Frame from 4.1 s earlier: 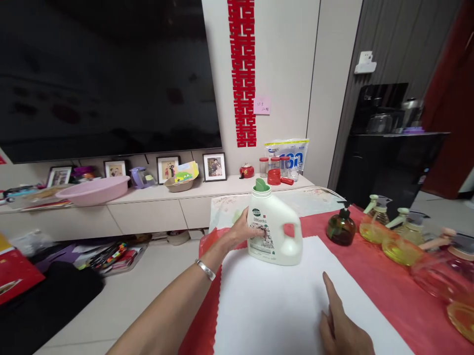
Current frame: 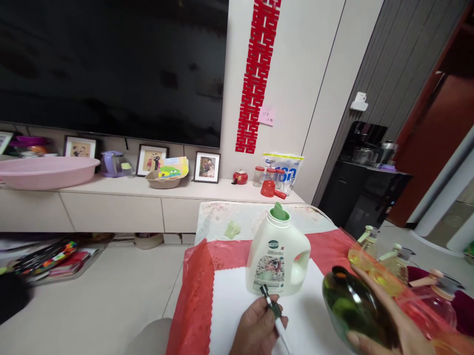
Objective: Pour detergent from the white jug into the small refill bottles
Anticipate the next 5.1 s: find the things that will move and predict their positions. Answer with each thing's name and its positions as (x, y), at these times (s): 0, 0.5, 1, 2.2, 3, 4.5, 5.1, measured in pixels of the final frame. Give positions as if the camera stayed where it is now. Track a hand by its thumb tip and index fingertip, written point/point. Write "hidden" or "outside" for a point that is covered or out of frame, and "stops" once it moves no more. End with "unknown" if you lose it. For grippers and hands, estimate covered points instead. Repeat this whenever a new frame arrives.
dark green bottle: hidden (319, 220) (308, 208) (303, 204) (304, 203) (305, 200) (304, 199)
dark green pump head: (273, 307) (277, 315) (278, 315) (279, 317) stops
left hand: (273, 309)/(274, 298) (283, 320)/(283, 313) (285, 320)/(285, 314) (286, 325)/(285, 317) stops

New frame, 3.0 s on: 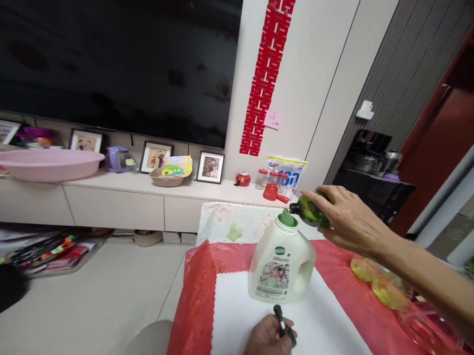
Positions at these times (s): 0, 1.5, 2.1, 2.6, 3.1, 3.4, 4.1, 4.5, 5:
dark green bottle: (313, 210) (314, 208) (313, 206) (313, 204) (312, 202) (312, 201) (309, 201) (307, 199) (306, 198)
right hand: (323, 220)/(303, 194) (323, 215)/(302, 192) (324, 213)/(300, 194) (327, 212)/(300, 194) (329, 209)/(299, 193) (329, 207)/(300, 193) (326, 205)/(296, 195) (324, 203)/(293, 195) (321, 201)/(292, 196)

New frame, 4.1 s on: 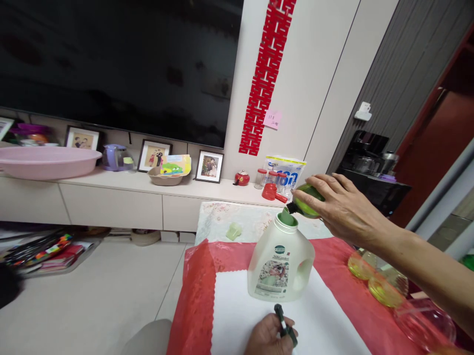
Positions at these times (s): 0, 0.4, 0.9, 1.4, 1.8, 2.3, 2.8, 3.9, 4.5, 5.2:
dark green bottle: (309, 200) (307, 198) (306, 198) (308, 203) (335, 253) outside outside outside outside outside
dark green pump head: (285, 327) (285, 327) (285, 326) (285, 327) (284, 322) (264, 297) (278, 311) (284, 315) (289, 324) (280, 315)
left hand: (296, 337)/(291, 327) (296, 337)/(292, 326) (295, 335)/(292, 326) (293, 336)/(291, 326) (293, 327)/(288, 319) (270, 301)/(264, 289) (288, 320)/(280, 302) (296, 334)/(291, 314) (293, 341)/(297, 321) (287, 331)/(286, 312)
right hand: (326, 205)/(296, 195) (323, 202)/(293, 195) (321, 201)/(292, 195) (322, 209)/(296, 194) (326, 266)/(330, 224) outside outside/(337, 346) outside/(311, 329) outside/(315, 334) outside/(315, 347)

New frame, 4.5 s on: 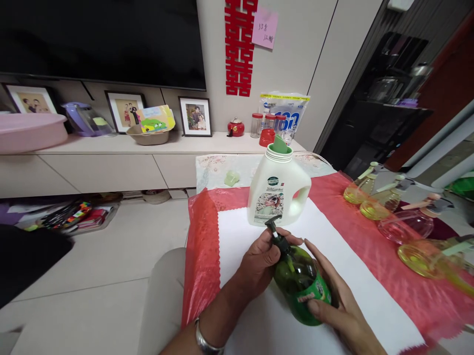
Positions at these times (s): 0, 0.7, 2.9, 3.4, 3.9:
dark green bottle: (301, 284) (300, 273) (231, 195) stops
dark green pump head: (278, 238) (269, 232) (229, 175) stops
clear yellow spray bottle: (422, 257) (422, 257) (422, 257) (422, 257) (433, 258)
grey spray head: (461, 246) (461, 246) (461, 246) (461, 246) (469, 240)
left hand: (281, 248)/(287, 235) (276, 243)/(278, 230) (234, 183)/(229, 173) (254, 220)/(244, 208) (294, 264)/(298, 258)
right hand: (305, 293)/(305, 243) (327, 266)/(305, 251) unknown

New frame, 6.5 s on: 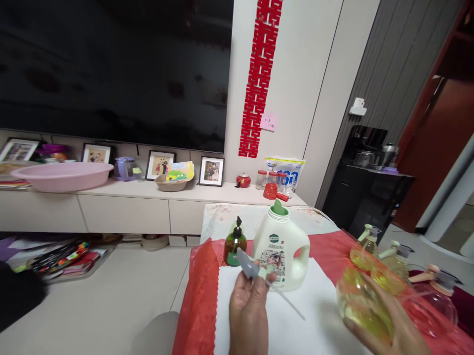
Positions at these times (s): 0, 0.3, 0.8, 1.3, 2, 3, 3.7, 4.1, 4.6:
clear yellow spray bottle: (364, 309) (334, 229) (307, 205) (301, 202) (301, 198) (301, 194) (298, 189) (298, 187) (322, 222)
grey spray head: (250, 266) (267, 292) (263, 290) (264, 291) (264, 291) (264, 291) (263, 291) (264, 291) (261, 288)
left hand: (260, 273)/(255, 262) (283, 303)/(274, 290) (277, 298)/(271, 289) (276, 298)/(272, 289) (277, 298)/(271, 286) (275, 296)/(270, 284) (275, 296)/(270, 285) stops
right hand: (346, 304)/(358, 268) (330, 233)/(333, 205) (313, 213)/(303, 189) (314, 207)/(296, 187) (316, 200)/(295, 185) (313, 196)/(292, 185) (306, 196)/(284, 186) (298, 195)/(282, 189) (319, 233)/(315, 204)

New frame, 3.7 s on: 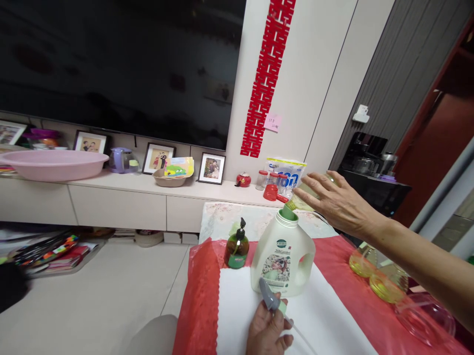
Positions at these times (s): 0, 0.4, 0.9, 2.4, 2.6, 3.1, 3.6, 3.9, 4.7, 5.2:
clear yellow spray bottle: (309, 194) (310, 192) (336, 230) outside outside outside outside outside outside outside
grey spray head: (270, 298) (270, 297) (270, 295) (284, 305) (285, 305) (289, 303) (284, 298) (279, 296) (273, 294) (273, 294)
left hand: (282, 303)/(275, 290) (282, 302)/(275, 292) (281, 305)/(276, 294) (300, 322)/(294, 306) (300, 322)/(296, 306) (297, 320)/(302, 312) (292, 319)/(295, 310) (288, 313)/(291, 305) (282, 306)/(284, 302) (282, 306)/(284, 302)
right hand: (317, 201)/(295, 190) (309, 200)/(294, 193) (332, 241)/(327, 210) outside/(328, 328) outside/(334, 334) outside/(335, 339) outside/(314, 335) outside/(334, 339) outside/(343, 333) outside/(338, 338)

